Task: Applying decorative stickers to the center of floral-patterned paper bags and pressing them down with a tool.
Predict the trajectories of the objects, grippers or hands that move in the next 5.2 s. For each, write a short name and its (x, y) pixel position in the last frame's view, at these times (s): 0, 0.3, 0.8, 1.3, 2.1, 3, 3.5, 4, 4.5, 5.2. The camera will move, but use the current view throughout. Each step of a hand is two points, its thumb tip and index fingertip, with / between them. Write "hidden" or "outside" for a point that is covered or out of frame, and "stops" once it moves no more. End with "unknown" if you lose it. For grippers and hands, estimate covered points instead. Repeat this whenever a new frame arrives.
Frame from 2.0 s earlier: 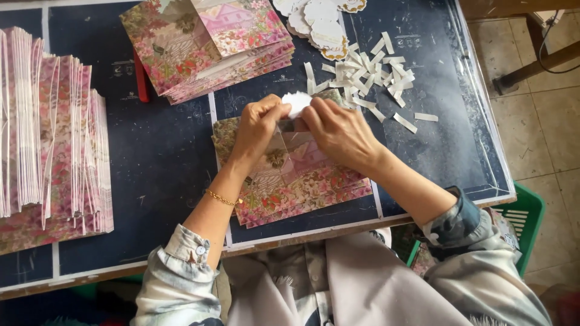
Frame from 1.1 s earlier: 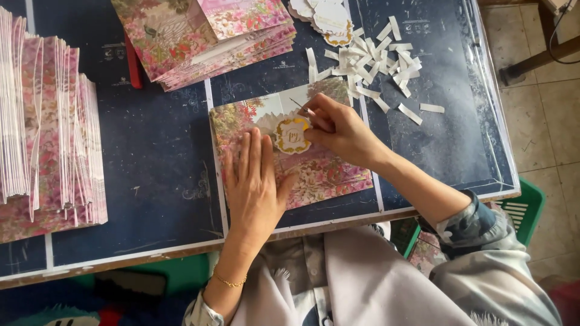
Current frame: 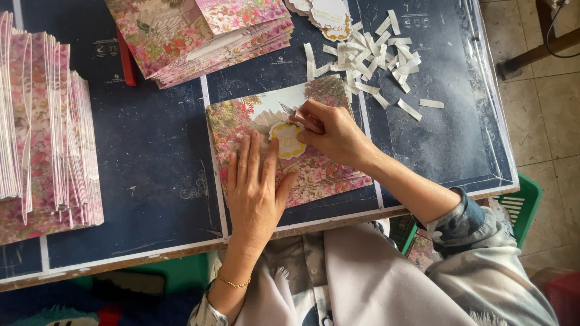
small craft knife: (301, 119) (300, 118) (290, 131) (286, 155) (339, 135) outside (330, 1) outside (323, 51) (325, 65)
gold-edged white sticker: hidden hidden hidden hidden hidden (326, 19) (326, 19) (329, 24) (296, 63) (298, 78)
floral paper bag: (197, 23) (197, 23) (197, 23) outside (288, 143) (288, 149) stops
left hand: (299, 172)/(276, 139) (298, 173)/(283, 143) (288, 174)/(287, 149) (203, 42)/outside (316, 200)/(292, 148) (302, 96)/(292, 107) (301, 96)/(291, 112) (303, 97)/(293, 106) (286, 77)/(281, 81) (282, 88)/(283, 61)
right hand: (300, 135)/(300, 122) (301, 135)/(301, 123) (297, 137)/(299, 136) (289, 153)/(288, 137) (331, 146)/(348, 151) (337, 24)/(348, 2) (324, 42)/(337, 11) (331, 6)/(339, 11) (304, 75)/(307, 64) (309, 91)/(287, 64)

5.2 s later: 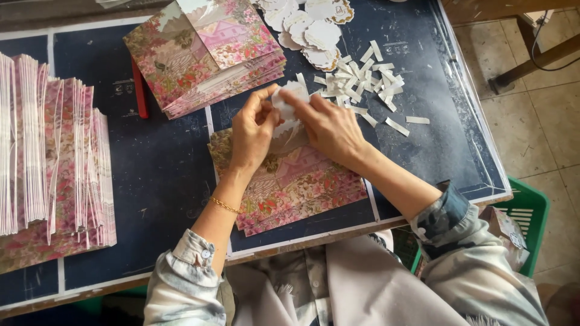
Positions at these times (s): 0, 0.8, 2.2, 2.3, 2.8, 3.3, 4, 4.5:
small craft knife: (314, 89) (316, 103) (290, 136) (289, 135) (284, 135) (294, 133) (280, 171) (291, 189)
gold-edged white sticker: (290, 101) (295, 121) (282, 157) stops
floral paper bag: (202, 51) (202, 51) (202, 51) (202, 51) (202, 51) (202, 51) (205, 50) (252, 112)
left hand: (277, 110)/(276, 88) (256, 101)/(259, 84) (274, 167)/(249, 143) (276, 167)/(249, 144) (276, 169)/(264, 147) (270, 167)/(263, 147) (228, 90)/(199, 35) (243, 142)/(248, 117)
right hand: (301, 112)/(280, 90) (315, 119)/(336, 121) (294, 150)/(288, 140) (294, 150)/(288, 139) (290, 149)/(295, 144) (292, 148)/(297, 138) (282, 178)/(281, 162) (293, 193)/(294, 188)

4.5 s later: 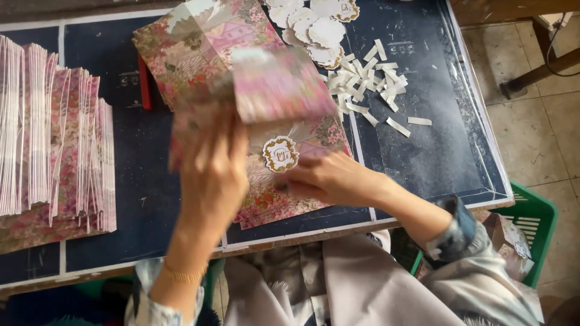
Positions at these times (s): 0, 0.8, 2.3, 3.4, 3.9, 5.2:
small craft knife: (285, 186) (320, 142) (349, 33) (304, 81) hidden hidden
gold-edged white sticker: hidden hidden (327, 54) (280, 86) (286, 90) (286, 108)
floral paper bag: (246, 107) (276, 152) (280, 159) stops
left hand: (238, 137)/(244, 112) (261, 153)/(250, 121) (288, 111)/(283, 113) (277, 100)/(280, 117) (281, 106)/(282, 126) (274, 126)/(287, 131)
right hand: (286, 190)/(289, 184) (319, 165)/(311, 127) (337, 49)/(357, 52) (295, 93)/(304, 61) (340, 71)/(332, 44) (303, 109)/(306, 109)

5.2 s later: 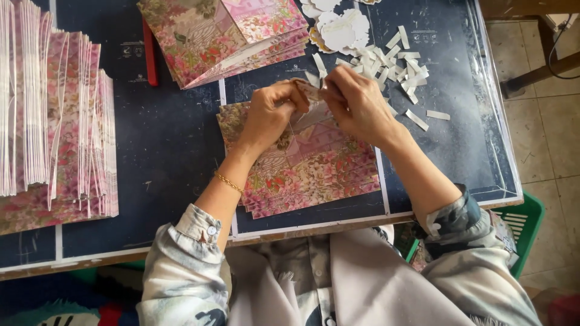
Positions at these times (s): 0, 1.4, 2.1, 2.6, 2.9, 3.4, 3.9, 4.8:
small craft knife: hidden (325, 106) (314, 109) (309, 109) (306, 111) (299, 121) (297, 133) (339, 124)
gold-edged white sticker: (307, 90) (300, 129) (296, 132) (295, 132) (296, 132) (295, 134) (295, 134) hidden
floral paper bag: (222, 30) (222, 30) (222, 30) (222, 30) (222, 30) (222, 30) (245, 17) (287, 130)
left hand: (294, 109)/(308, 115) (281, 141)/(273, 114) (287, 142)/(271, 115) (288, 142)/(271, 116) (289, 142)/(272, 117) (277, 140)/(287, 131) (271, 83)/(241, 6) (262, 98)/(240, 68)
right hand: (325, 92)/(328, 91) (313, 120)/(314, 113) (311, 122)/(313, 116) (304, 123)/(311, 118) (303, 124)/(313, 121) (312, 130)/(307, 114) (306, 140)/(312, 132) (337, 135)/(343, 111)

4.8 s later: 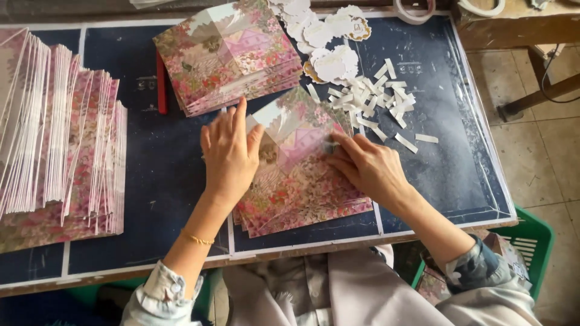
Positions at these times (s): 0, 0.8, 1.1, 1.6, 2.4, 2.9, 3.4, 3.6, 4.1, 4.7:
small craft knife: (332, 149) (324, 67) (339, 63) (313, 115) (359, 80) (361, 102) (364, 140) (351, 140) (317, 134) (314, 137)
gold-edged white sticker: hidden (325, 69) (327, 63) (304, 101) (295, 104) (336, 102) (340, 148) (328, 152) (301, 152) (298, 153)
floral paper bag: (283, 154) (295, 161) stops
left hand: (261, 126)/(243, 99) (278, 126)/(303, 118) (283, 135)/(293, 145) (303, 117)/(305, 125) (295, 114)/(282, 81) (278, 102)/(273, 73) (299, 176)/(283, 147) (305, 180)/(293, 146) (307, 179)/(280, 142) (298, 168)/(281, 140)
right hand: (330, 159)/(336, 137) (321, 85)/(332, 65) (341, 59)/(348, 70) (302, 125)/(315, 122) (357, 85)/(359, 67) (345, 112)/(358, 123) (342, 144)/(343, 151) (334, 152)/(345, 161) (310, 154)/(307, 138) (312, 155)/(305, 130)

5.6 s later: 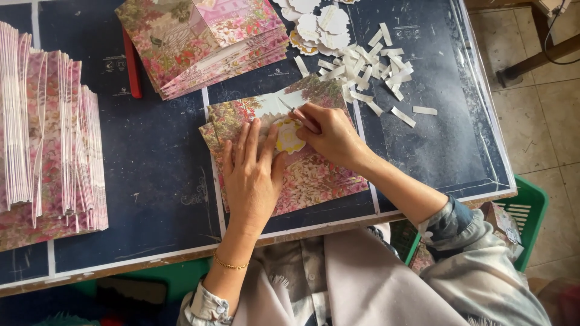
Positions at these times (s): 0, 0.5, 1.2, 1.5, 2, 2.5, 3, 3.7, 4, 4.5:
small craft knife: (300, 117) (296, 123) (296, 175) (319, 218) (328, 139) (352, 14) (340, 15) (303, 109) (321, 78) (324, 108)
gold-edged white sticker: hidden hidden hidden hidden hidden (333, 24) (329, 36) (297, 95) (303, 104) (299, 103)
floral paper bag: (199, 34) (199, 34) (219, 32) (280, 100) (284, 144) (286, 144) stops
left hand: (288, 152)/(276, 128) (288, 153)/(276, 130) (220, 81)/(222, 47) (255, 141)/(265, 118) (296, 188)/(262, 134) (318, 164)/(320, 109) (309, 132)/(312, 111) (291, 112)/(288, 124) (296, 121)/(292, 132) (290, 119)/(285, 135)
right hand: (300, 133)/(300, 123) (295, 133)/(300, 124) (303, 169)/(301, 150) (316, 216)/(309, 185) (330, 147)/(324, 125) (337, 29)/(365, 29) (344, 29)/(355, 34) (317, 117)/(297, 96) (339, 93)/(323, 70) (314, 124)/(316, 102)

